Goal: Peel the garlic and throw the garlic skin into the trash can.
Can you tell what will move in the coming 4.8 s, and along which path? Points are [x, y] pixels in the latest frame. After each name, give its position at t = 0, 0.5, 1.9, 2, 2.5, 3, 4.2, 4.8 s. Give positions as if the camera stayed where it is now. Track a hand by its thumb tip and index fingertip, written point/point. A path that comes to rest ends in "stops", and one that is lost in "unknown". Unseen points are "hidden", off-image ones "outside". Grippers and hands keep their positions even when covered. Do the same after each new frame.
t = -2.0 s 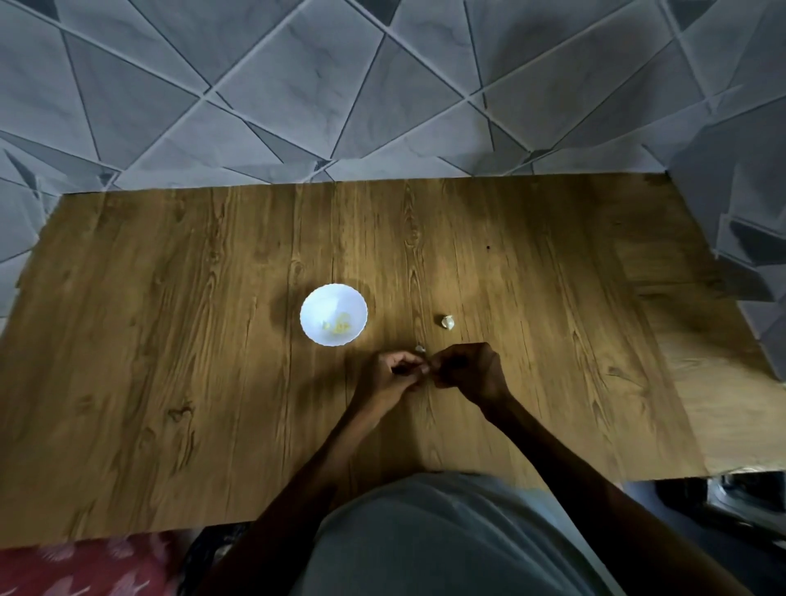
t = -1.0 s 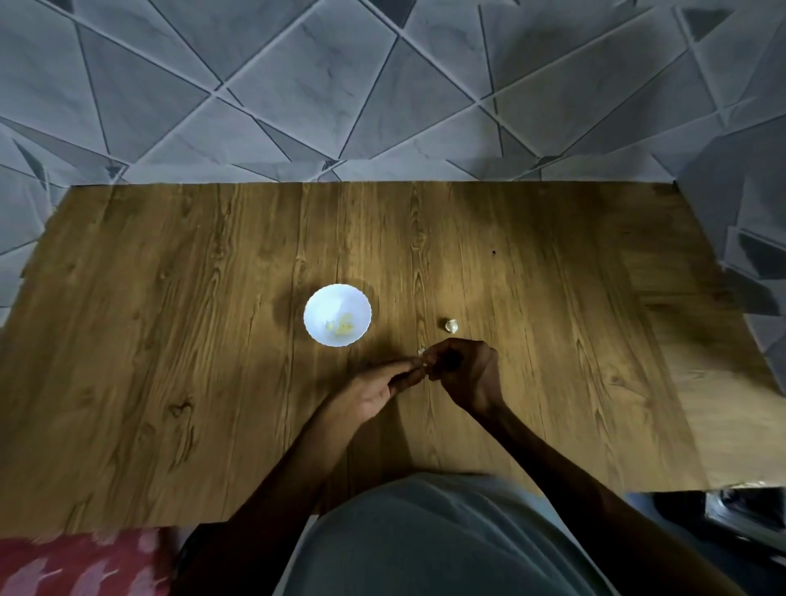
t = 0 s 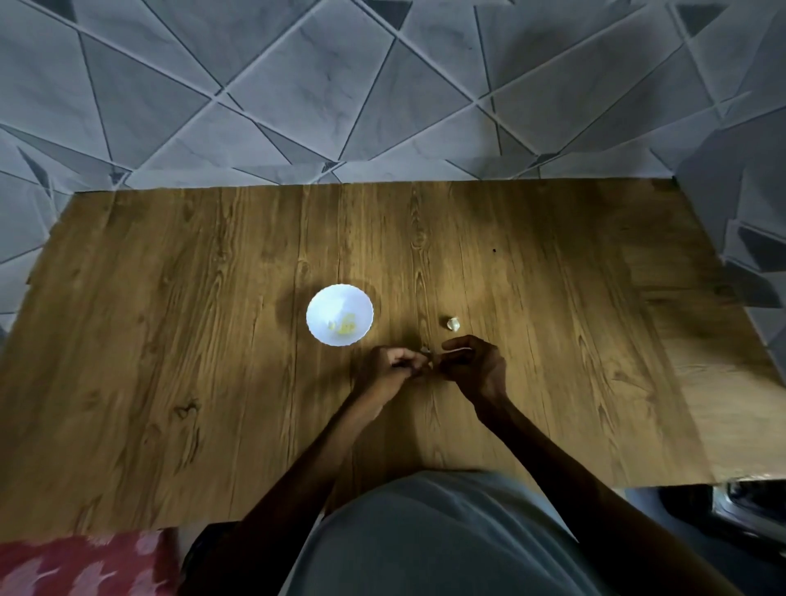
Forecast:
small garlic clove: [431, 362] [428, 365] [435, 368] [436, 368] [438, 373] [432, 364] [441, 369] [439, 376]
left hand: [418, 365]/[426, 360] [425, 368]/[424, 359] [431, 378]/[431, 362] [434, 376]/[434, 361] [431, 376]/[434, 362] [425, 371]/[428, 362] [438, 370]/[437, 360] [433, 375]/[440, 371]
right hand: [439, 361]/[445, 349] [444, 360]/[439, 353] [446, 372]/[438, 376] [445, 366]/[441, 374] [442, 380]/[436, 378] [451, 371]/[439, 366] [445, 366]/[446, 362] [448, 378]/[448, 376]

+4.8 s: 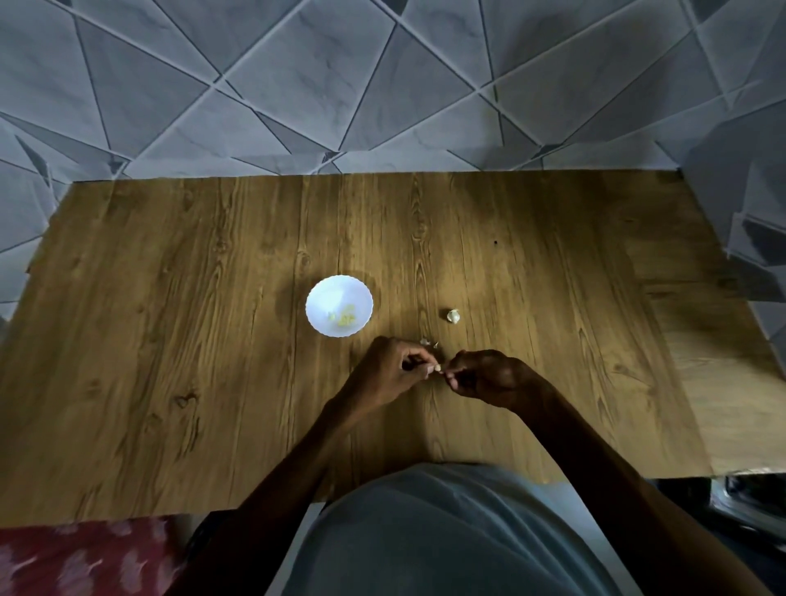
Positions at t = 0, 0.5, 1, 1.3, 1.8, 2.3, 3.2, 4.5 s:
small garlic clove: [438, 367] [440, 357] [440, 357] [437, 360] [440, 365] [428, 371] [439, 365] [408, 357]
left hand: [432, 366]/[439, 363] [434, 359]/[437, 353] [435, 360]/[438, 355] [436, 364]/[433, 360] [435, 367]/[435, 364] [422, 369]/[428, 368] [433, 366]/[433, 365] [405, 358]/[410, 352]
right hand: [447, 369]/[447, 368] [449, 359]/[447, 358] [445, 360]/[446, 358] [442, 364]/[441, 362] [449, 368]/[452, 358] [455, 358]/[458, 349] [450, 370]/[450, 353] [459, 351]/[455, 346]

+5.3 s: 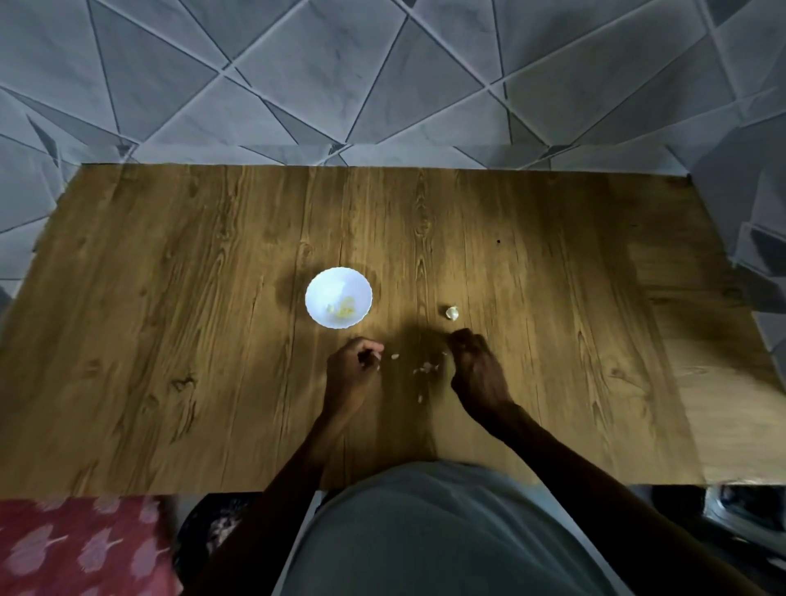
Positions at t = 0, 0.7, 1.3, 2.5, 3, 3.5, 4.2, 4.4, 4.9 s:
bunch of garlic skins: [425, 367] hidden hidden [330, 405] [338, 403] [323, 404] [303, 405] [297, 404] [291, 409]
left hand: [374, 359]/[384, 352] [370, 366]/[376, 360] [375, 372]/[384, 367] [344, 365]/[361, 358] [351, 365]/[366, 360] [364, 372]/[376, 365] [327, 369]/[340, 363] [323, 369]/[337, 362] [329, 371]/[343, 365]
right hand: [463, 368]/[448, 342] [425, 394]/[418, 371] [414, 399]/[416, 392] [423, 383]/[410, 372] [444, 400]/[428, 392] [393, 389]/[370, 388] [414, 395]/[408, 393] [399, 402]/[392, 402] [393, 405]/[392, 402]

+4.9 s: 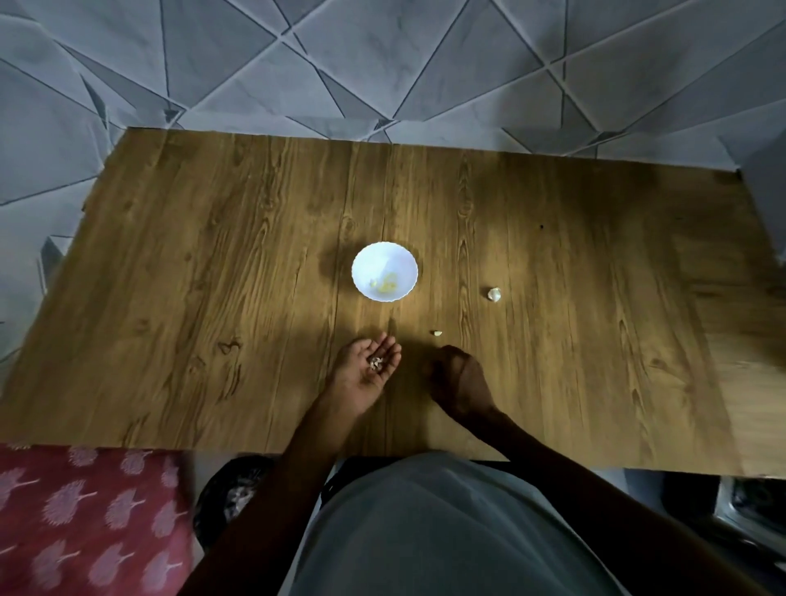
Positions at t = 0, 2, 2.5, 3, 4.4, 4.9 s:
left hand: [373, 342]/[389, 337] [195, 541]/[215, 516] [159, 578]/[166, 564] [108, 584]/[112, 575] [400, 285]/[408, 288] [422, 270]/[434, 274]

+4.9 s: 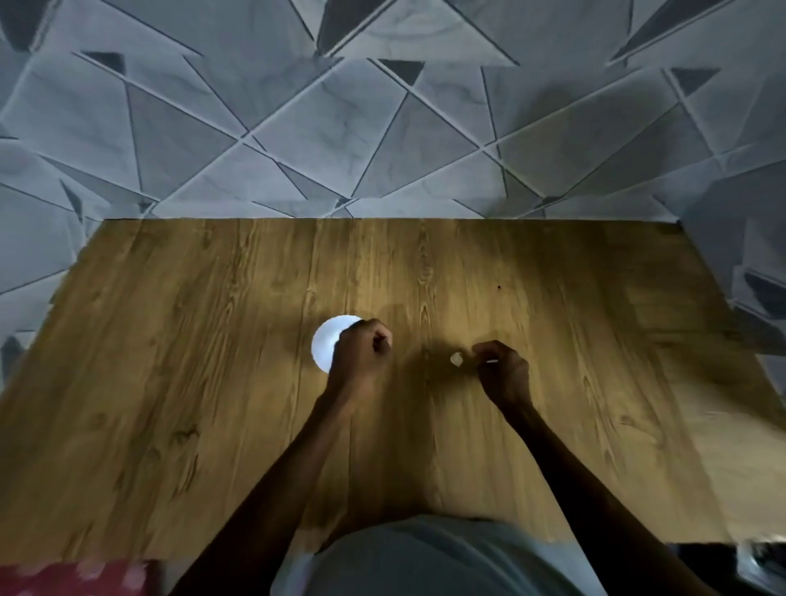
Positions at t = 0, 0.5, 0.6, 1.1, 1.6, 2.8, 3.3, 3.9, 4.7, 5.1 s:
partial garlic bulb: [457, 359] [451, 360] [451, 363] [440, 371] [447, 375] stops
small garlic clove: hidden hidden hidden hidden [427, 379] hidden [433, 412] [428, 404] stops
left hand: [378, 343]/[390, 346] [444, 362]/[439, 354] [443, 365]/[440, 358] [438, 373]/[435, 369] [427, 379]/[425, 376] [413, 427]/[404, 383] [427, 413]/[426, 410] [422, 402]/[426, 400] [422, 408]/[429, 405] [418, 420]/[423, 410]
right hand: [475, 361]/[472, 353] [453, 357]/[444, 353] [453, 362]/[450, 355] [443, 376]/[442, 367] [448, 376]/[440, 371] [451, 417]/[450, 401] [441, 412]/[440, 412] [437, 398]/[442, 377] [445, 402]/[450, 391] [441, 405]/[454, 396]

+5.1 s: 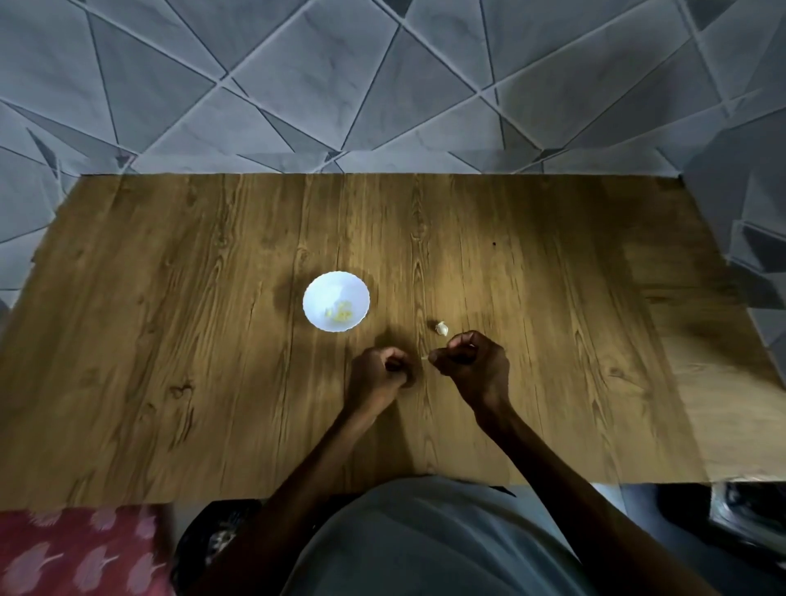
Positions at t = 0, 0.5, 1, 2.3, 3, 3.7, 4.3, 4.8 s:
left hand: [410, 373]/[416, 364] [418, 359]/[421, 355] [414, 357]/[420, 356] [415, 357]/[418, 349] [417, 359]/[418, 350] [412, 352]/[412, 342] [407, 356]/[414, 340] [411, 350]/[414, 342]
right hand: [433, 357]/[446, 348] [430, 358]/[439, 353] [432, 349]/[438, 345] [436, 350]/[442, 342] [432, 354]/[433, 341] [424, 347]/[421, 344] [427, 346]/[423, 344] [431, 352]/[425, 350]

